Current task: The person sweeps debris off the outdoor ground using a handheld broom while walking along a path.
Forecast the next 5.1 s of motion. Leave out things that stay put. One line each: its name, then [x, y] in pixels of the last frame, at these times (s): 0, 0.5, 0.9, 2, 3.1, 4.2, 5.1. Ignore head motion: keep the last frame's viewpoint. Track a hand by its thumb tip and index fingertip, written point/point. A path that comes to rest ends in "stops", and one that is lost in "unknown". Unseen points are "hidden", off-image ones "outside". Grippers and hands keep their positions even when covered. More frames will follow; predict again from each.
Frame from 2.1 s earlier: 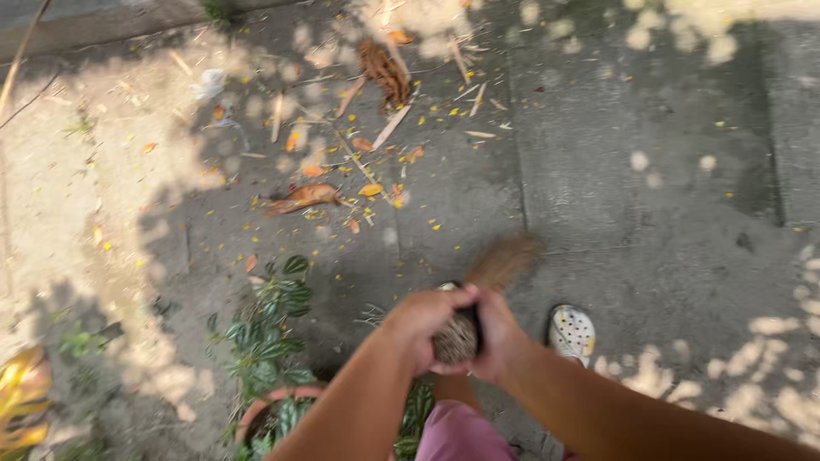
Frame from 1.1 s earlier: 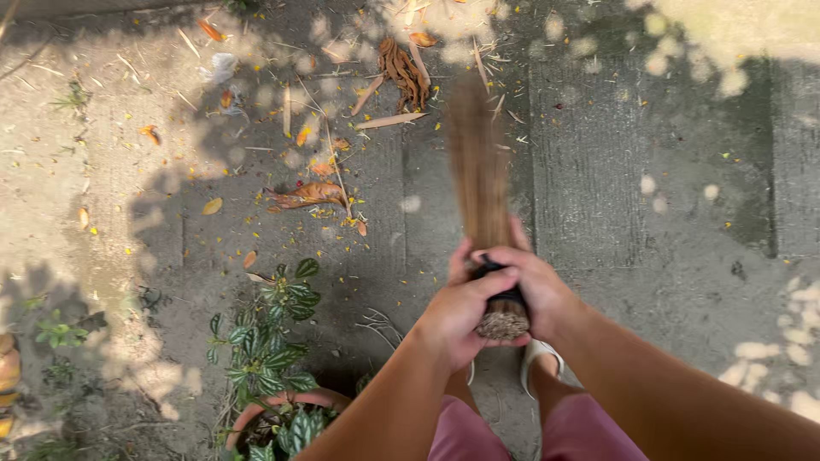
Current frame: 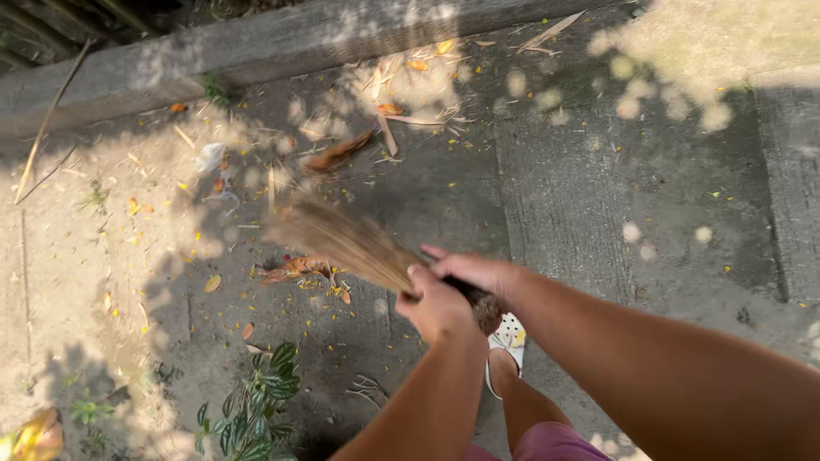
stick broom with black binding: [378, 259] [635, 259] [658, 236] [590, 92] [563, 63] [427, 148] [417, 116]
crumpled brown dried leaf: [336, 154] [264, 204] stops
left hand: [412, 270]/[410, 288] [635, 224]/[625, 261] [651, 268]/[628, 274] [604, 156]/[600, 158] [599, 91]/[615, 98] [415, 190]/[427, 193] [427, 179]/[431, 173]
right hand: [430, 279]/[426, 252] [634, 250]/[598, 258] [660, 291]/[660, 261] [637, 124]/[609, 112] [592, 84]/[562, 88] [417, 173]/[441, 166] [427, 146]/[444, 122]

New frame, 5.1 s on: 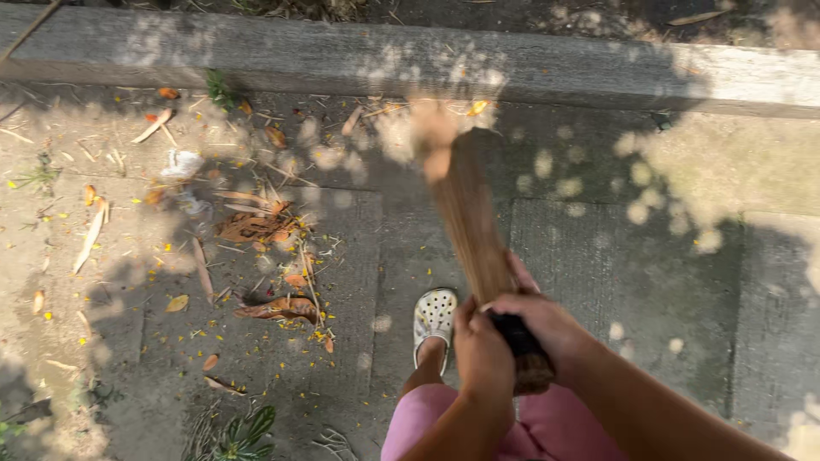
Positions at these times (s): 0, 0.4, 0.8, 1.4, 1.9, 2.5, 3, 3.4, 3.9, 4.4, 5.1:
stick broom with black binding: [478, 243] [478, 159] [634, 146] [529, 179] [271, 210] [191, 260] [233, 286] [409, 364] [294, 456] outside outside
crumpled brown dried leaf: [251, 228] [251, 228] [251, 228] [251, 228] [251, 228] [204, 270] [163, 265] stops
left hand: [476, 314]/[474, 295] [472, 196]/[480, 193] [615, 203]/[617, 192] [520, 252]/[528, 243] [304, 275]/[309, 267] [215, 317]/[226, 307] [185, 330]/[210, 331] [400, 391]/[419, 406] outside outside outside
right hand: [496, 302]/[504, 256] [473, 185]/[471, 184] [640, 195]/[646, 155] [539, 227]/[548, 177] [298, 256]/[301, 204] [206, 296]/[234, 253] [205, 307]/[212, 316] [390, 370]/[378, 381] outside outside outside

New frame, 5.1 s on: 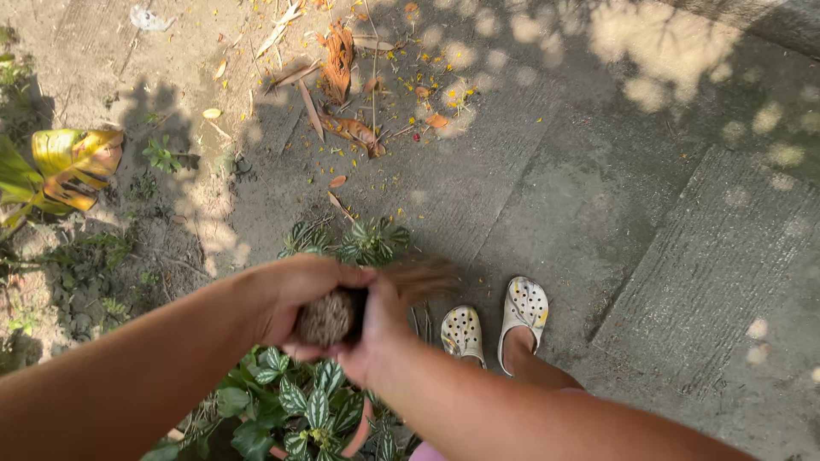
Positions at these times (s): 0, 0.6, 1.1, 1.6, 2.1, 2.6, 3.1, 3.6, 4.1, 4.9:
stick broom with black binding: [384, 288] [356, 230] [505, 359] [343, 272] [262, 218] [260, 246] [281, 83] [288, 102] [313, 129] [280, 47]
left hand: [376, 271]/[362, 297] [338, 238]/[350, 262] [500, 398]/[498, 414] [350, 318]/[330, 288] [292, 250]/[285, 244] [262, 247]/[276, 255] [272, 90]/[295, 106] [295, 72]/[312, 113] [312, 78]/[337, 117] [275, 31]/[302, 69]
right hand: [366, 270]/[332, 274] [340, 230]/[342, 235] [474, 372]/[470, 365] [333, 298]/[310, 307] [288, 239]/[258, 259] [272, 247]/[252, 272] [292, 100]/[293, 132] [299, 87]/[304, 109] [318, 106]/[321, 123] [314, 53]/[317, 46]

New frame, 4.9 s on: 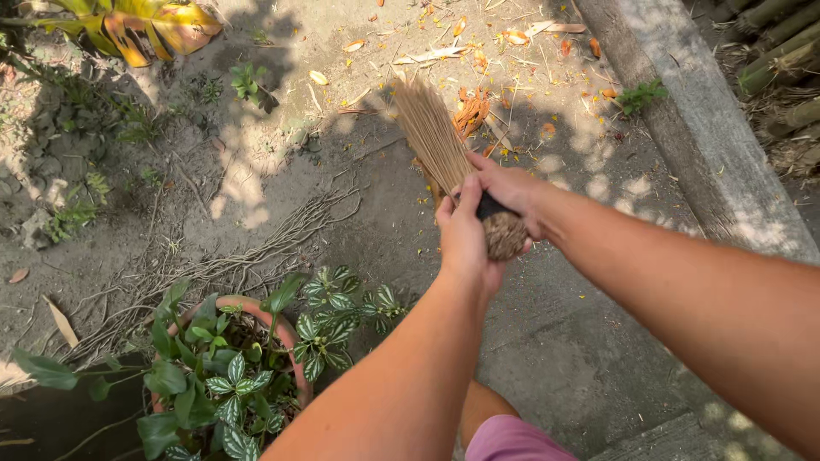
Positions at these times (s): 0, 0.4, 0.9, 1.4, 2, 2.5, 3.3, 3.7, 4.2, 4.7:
stick broom with black binding: [448, 160] [477, 197] [493, 206] [582, 203] [408, 57] [438, 182] [342, 48] [373, 161] [290, 95] [212, 131]
left hand: [468, 176]/[454, 193] [519, 169]/[502, 197] [536, 166]/[515, 197] [598, 240]/[602, 252] [430, 96]/[396, 80] [433, 179]/[431, 196] [359, 88]/[350, 90] [369, 155]/[361, 167] [281, 81]/[275, 106] [242, 141]/[215, 161]
right hand: [470, 181]/[470, 163] [500, 180]/[491, 197] [517, 178]/[508, 201] [581, 222]/[600, 212] [422, 79]/[402, 80] [433, 174]/[405, 175] [344, 67]/[322, 75] [369, 138]/[334, 130] [289, 66]/[255, 53] [222, 147]/[220, 162]

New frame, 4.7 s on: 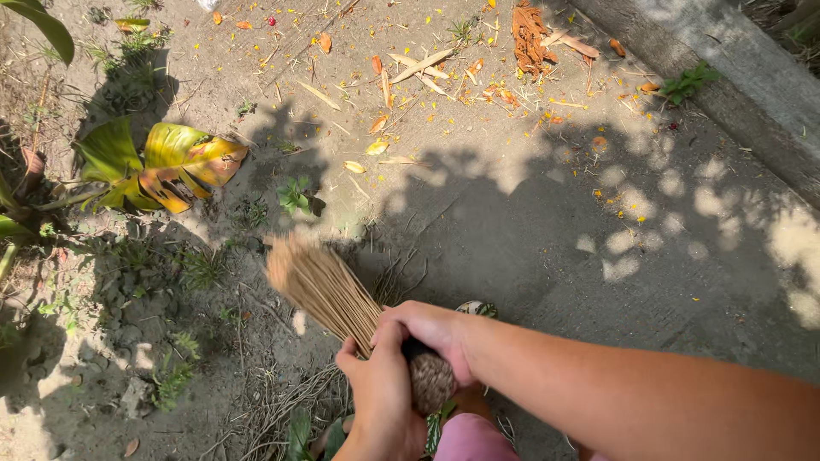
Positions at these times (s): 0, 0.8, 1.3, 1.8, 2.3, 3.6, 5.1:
stick broom with black binding: [352, 311] [422, 171] [378, 217] [271, 347] [206, 377] [104, 426] outside
left hand: [393, 317]/[354, 332] [449, 166]/[421, 186] [405, 212]/[384, 227] [283, 322]/[279, 346] [237, 387]/[236, 383] [118, 449]/[131, 455] outside
right hand: [372, 328]/[370, 340] [428, 177]/[414, 199] [399, 210]/[385, 229] [279, 335]/[287, 351] [215, 398]/[230, 362] [102, 442]/[141, 410] outside

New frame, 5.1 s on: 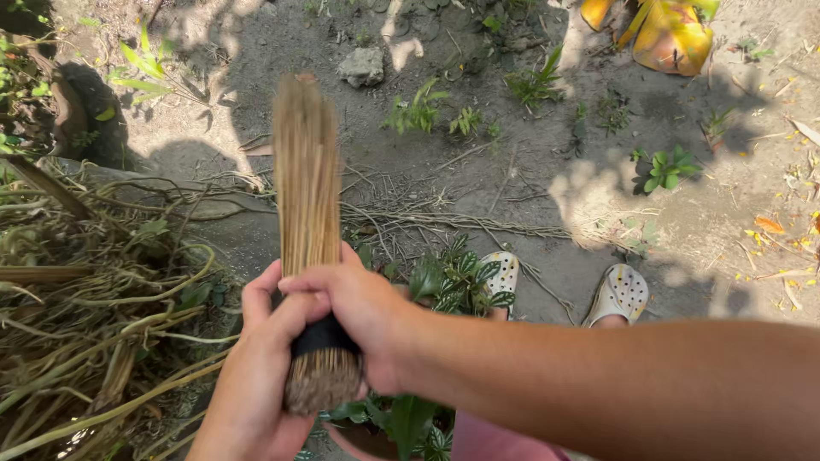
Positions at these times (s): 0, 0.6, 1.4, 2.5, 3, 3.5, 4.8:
stick broom with black binding: [311, 243] [436, 231] [341, 174] [488, 205] [664, 189] outside outside
left hand: [314, 299]/[290, 265] [353, 292]/[381, 245] [324, 208]/[311, 194] [434, 264]/[440, 229] [680, 235]/[638, 208] outside outside
right hand: [292, 288]/[288, 280] [371, 272]/[435, 268] [317, 190]/[314, 193] [435, 238]/[449, 228] [651, 215]/[612, 212] outside outside

